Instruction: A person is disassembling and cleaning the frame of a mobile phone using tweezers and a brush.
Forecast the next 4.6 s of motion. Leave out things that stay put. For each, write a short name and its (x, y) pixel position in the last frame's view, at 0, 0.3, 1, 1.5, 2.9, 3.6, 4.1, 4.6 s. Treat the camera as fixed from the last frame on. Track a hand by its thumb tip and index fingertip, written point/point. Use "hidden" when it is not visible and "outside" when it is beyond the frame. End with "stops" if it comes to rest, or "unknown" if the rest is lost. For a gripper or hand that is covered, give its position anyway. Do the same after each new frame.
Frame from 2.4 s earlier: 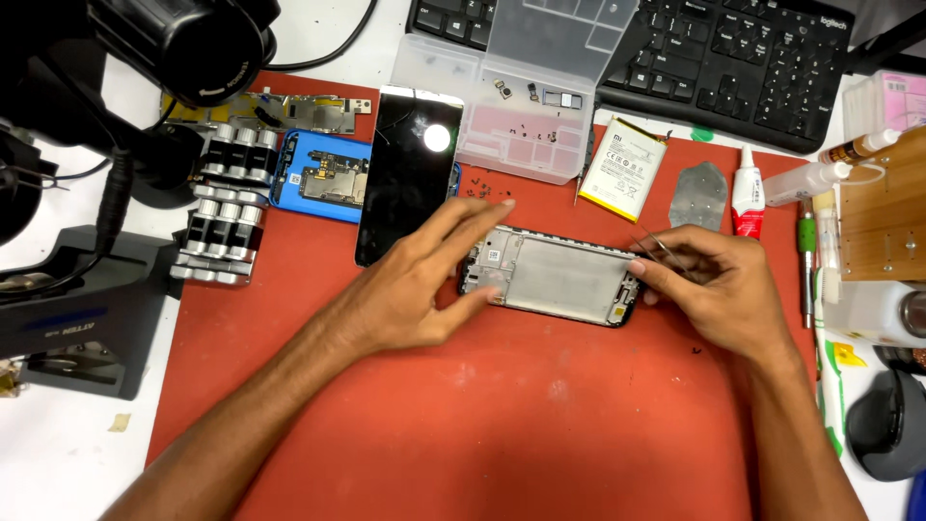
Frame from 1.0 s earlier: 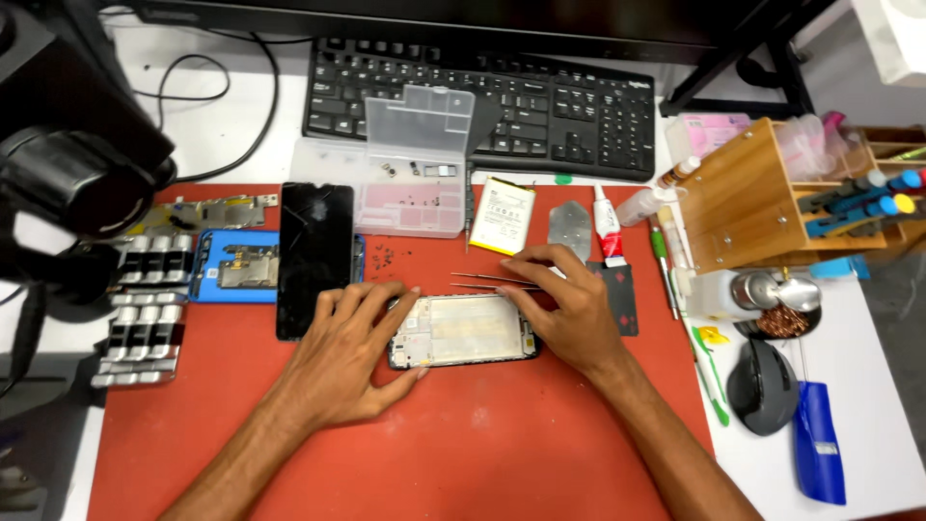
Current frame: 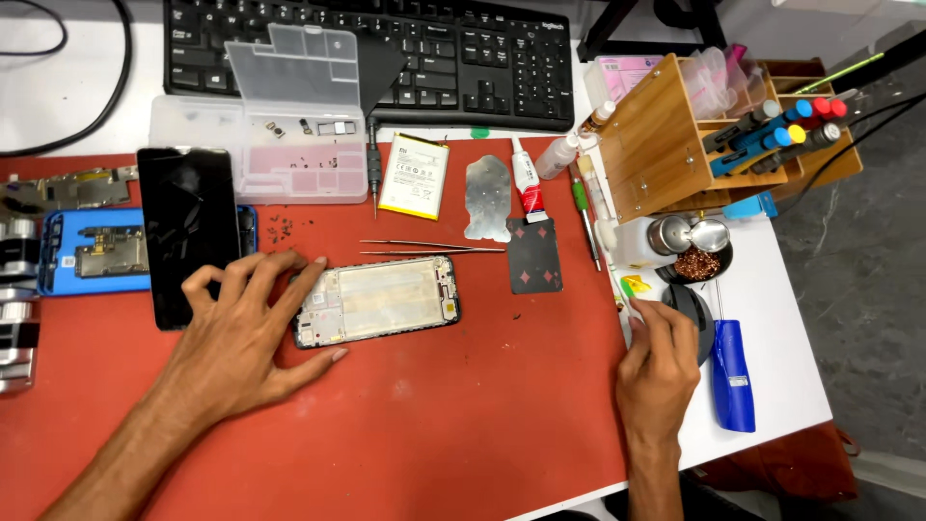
green and white toothbrush: (622, 297) (610, 290) (488, 324) (504, 327) (490, 309) (527, 269) (477, 309) (480, 277)
left hand: (340, 353)/(320, 264) (338, 354)/(323, 265) (345, 341)/(332, 267) (343, 337)/(338, 270) (344, 340)/(343, 270) (356, 346)/(329, 281) (389, 353)/(328, 302) (386, 351)/(328, 309)
right hand: (646, 320)/(635, 301) (646, 329)/(628, 295) (506, 347)/(481, 313) (523, 336)/(484, 313) (501, 306)/(470, 298) (537, 270)/(509, 253) (482, 329)/(450, 286) (496, 298)/(462, 260)

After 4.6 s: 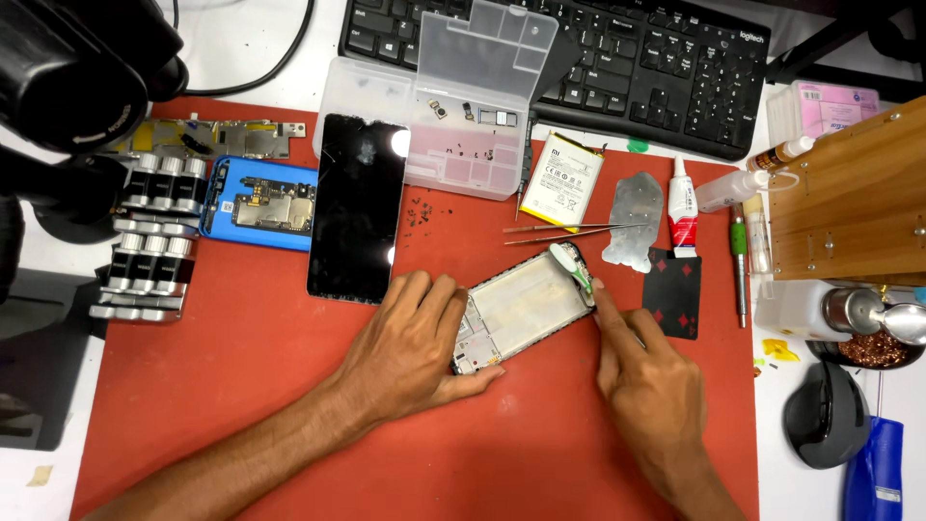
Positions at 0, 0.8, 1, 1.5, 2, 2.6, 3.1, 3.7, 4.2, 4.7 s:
green and white toothbrush: (599, 301) (620, 305) (626, 316) (629, 382) (600, 376) (605, 377) (613, 328) (612, 392) (599, 331) (596, 324)
left hand: (508, 364)/(457, 306) (497, 362)/(461, 297) (475, 358)/(462, 280) (468, 349)/(467, 269) (515, 357)/(481, 274) (514, 359)/(478, 276) (509, 351)/(474, 271) stops
right hand: (623, 332)/(600, 284) (633, 321)/(618, 289) (638, 327)/(618, 296) (656, 393)/(625, 365) (619, 419)/(600, 362) (622, 419)/(609, 363) (614, 358)/(614, 313) (644, 436)/(622, 379) (620, 372)/(602, 314) (605, 359)/(595, 304)

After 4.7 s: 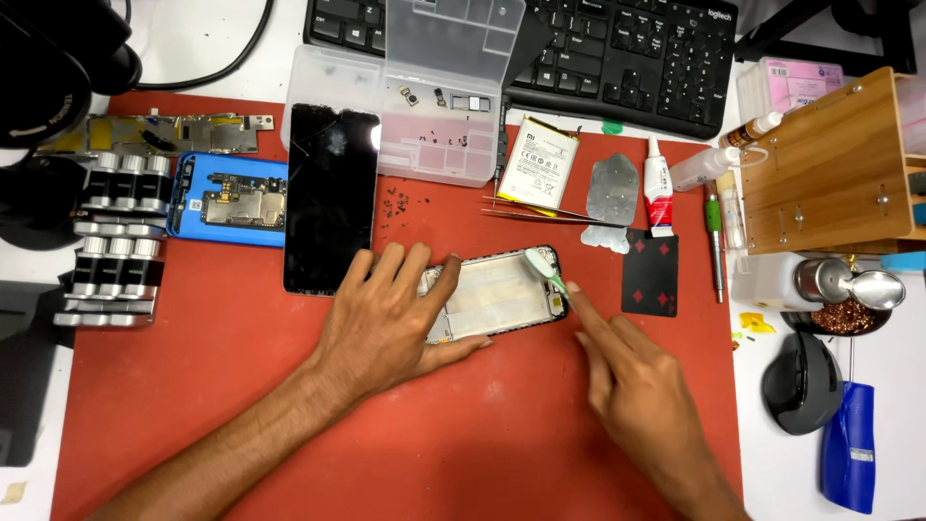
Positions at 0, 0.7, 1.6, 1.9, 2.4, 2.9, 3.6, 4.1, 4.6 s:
silver phone frame: (488, 295) (480, 300) (487, 298) (485, 296) (488, 291) (504, 313) (497, 325) (497, 323) (496, 316)
green and white toothbrush: (576, 305) (576, 350) (494, 394) (485, 393) (549, 355) (554, 280) (552, 402) (554, 397) (547, 425)
left hand: (491, 337)/(448, 260) (418, 361)/(441, 262) (426, 382)/(418, 288) (427, 382)/(413, 291) (448, 381)/(422, 302) (446, 408)/(468, 370) (455, 343)/(495, 298) (468, 347)/(496, 296) (476, 350)/(491, 294)
right hand: (587, 340)/(574, 286) (594, 386)/(577, 332) (526, 425)/(489, 374) (522, 415)/(480, 373) (545, 385)/(553, 326) (545, 305)/(534, 285) (586, 407)/(537, 396) (591, 401)/(540, 391) (585, 434)/(538, 417)

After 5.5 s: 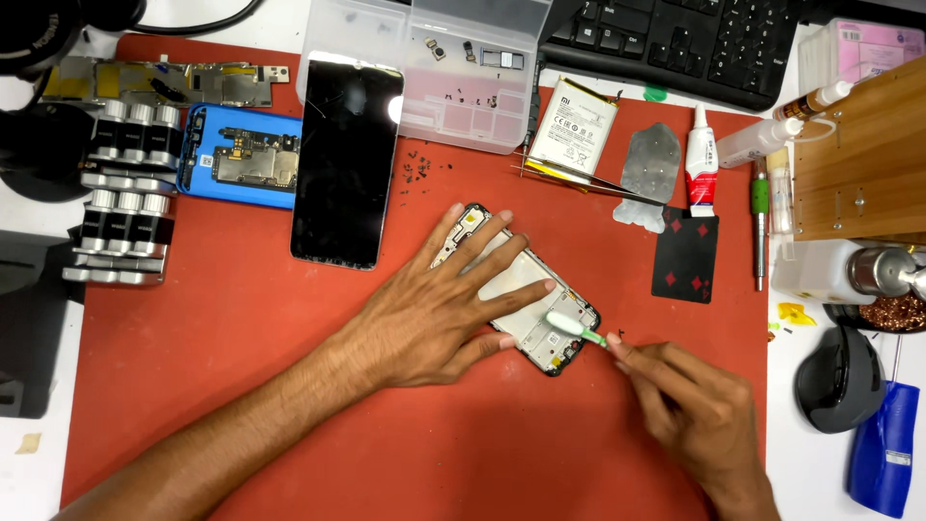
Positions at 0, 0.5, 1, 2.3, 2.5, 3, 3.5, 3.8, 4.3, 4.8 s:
silver phone frame: (517, 289) (517, 291) (517, 291) (510, 310) (508, 311) (505, 311) (478, 303) (479, 303) (499, 303) (498, 303)
green and white toothbrush: (622, 352) (636, 352) (630, 363) (631, 387) (610, 374) (607, 374) (623, 307) (631, 296) stops
left hand: (518, 344)/(551, 287) (515, 337)/(554, 283) (519, 339)/(550, 285) (540, 358)/(531, 269) (541, 358)/(513, 269) (537, 356)/(512, 267) (499, 347)/(481, 262) (500, 347)/(483, 262) (523, 351)/(505, 263) (522, 349)/(504, 262)
right hand: (627, 359)/(614, 342) (639, 362)/(632, 349) (635, 383)/(625, 352) (638, 409)/(636, 365) (622, 402)/(612, 365) (619, 391)/(606, 363) (634, 323)/(624, 293) (659, 241)/(662, 213) (628, 161)/(686, 186) (620, 176)/(685, 143)

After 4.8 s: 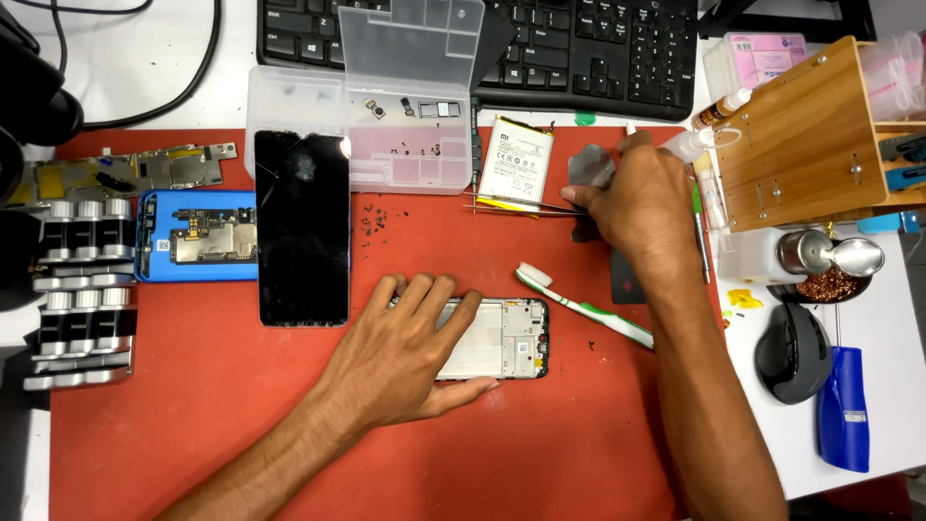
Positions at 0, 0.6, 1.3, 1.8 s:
flat metal pry tool: (589, 188) (583, 186) (587, 233) (544, 268)
right hand: (566, 197)/(619, 159) (566, 200)/(622, 137) (568, 253)/(575, 237) (528, 310)/(538, 306)

